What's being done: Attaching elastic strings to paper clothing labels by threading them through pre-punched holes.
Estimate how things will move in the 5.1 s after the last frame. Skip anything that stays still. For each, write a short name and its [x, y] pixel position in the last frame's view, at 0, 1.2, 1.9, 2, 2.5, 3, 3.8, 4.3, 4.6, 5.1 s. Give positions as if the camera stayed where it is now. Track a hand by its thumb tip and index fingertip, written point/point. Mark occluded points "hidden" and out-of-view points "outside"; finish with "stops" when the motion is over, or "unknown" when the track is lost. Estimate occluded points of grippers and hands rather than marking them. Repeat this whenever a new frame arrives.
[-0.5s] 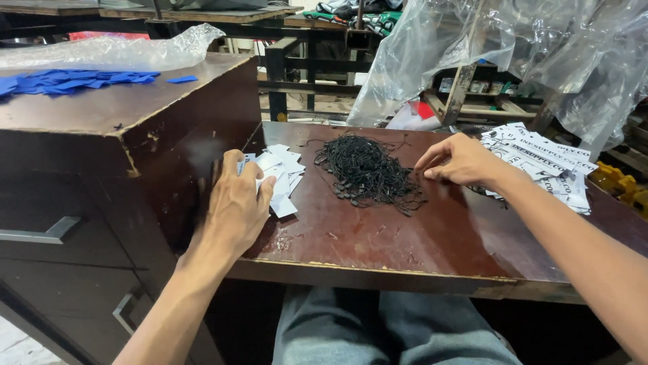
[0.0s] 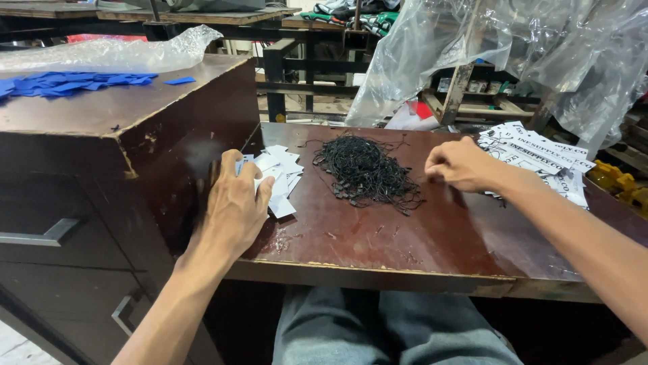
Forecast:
single black elastic string: hidden [396, 166] [402, 143] [407, 141] hidden hidden hidden hidden hidden [371, 213]
left hand: [271, 177]/[257, 181] [388, 172]/[396, 176] [364, 161]/[372, 157] [364, 154]/[369, 147] [362, 129]/[367, 124] [357, 122]/[359, 118] [359, 116]/[360, 112] [330, 156]/[340, 148] [314, 161]/[322, 151] [250, 168]/[256, 163]
right hand: [427, 171]/[428, 175] [409, 147]/[398, 148] [431, 110]/[426, 112] [434, 109]/[430, 111] [418, 134]/[415, 137] [393, 156]/[392, 159] [395, 156]/[394, 160] [417, 136]/[411, 142] [376, 173]/[376, 181] [400, 154]/[402, 156]

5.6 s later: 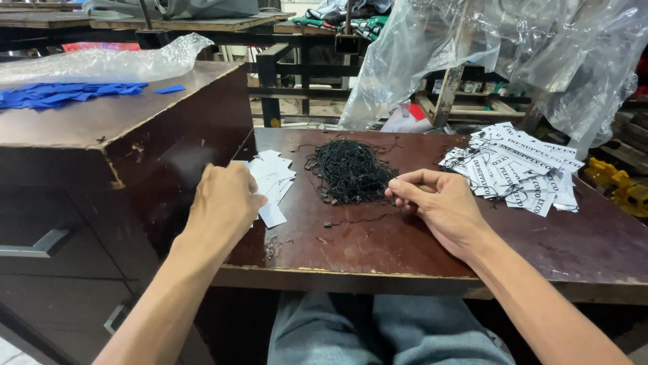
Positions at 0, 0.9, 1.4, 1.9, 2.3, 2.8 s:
white printed paper label: hidden [270, 177] [306, 194] [341, 205] [356, 182] [361, 184]
left hand: [255, 198]/[251, 190] [251, 185]/[249, 193] [307, 190]/[309, 177] [341, 199]/[355, 181] [367, 186]/[359, 175] [368, 183]/[369, 179]
right hand: [389, 184]/[390, 182] [384, 190]/[385, 182] [368, 188]/[365, 180] [359, 182]/[353, 181] [353, 184]/[347, 184] [364, 184]/[355, 189]

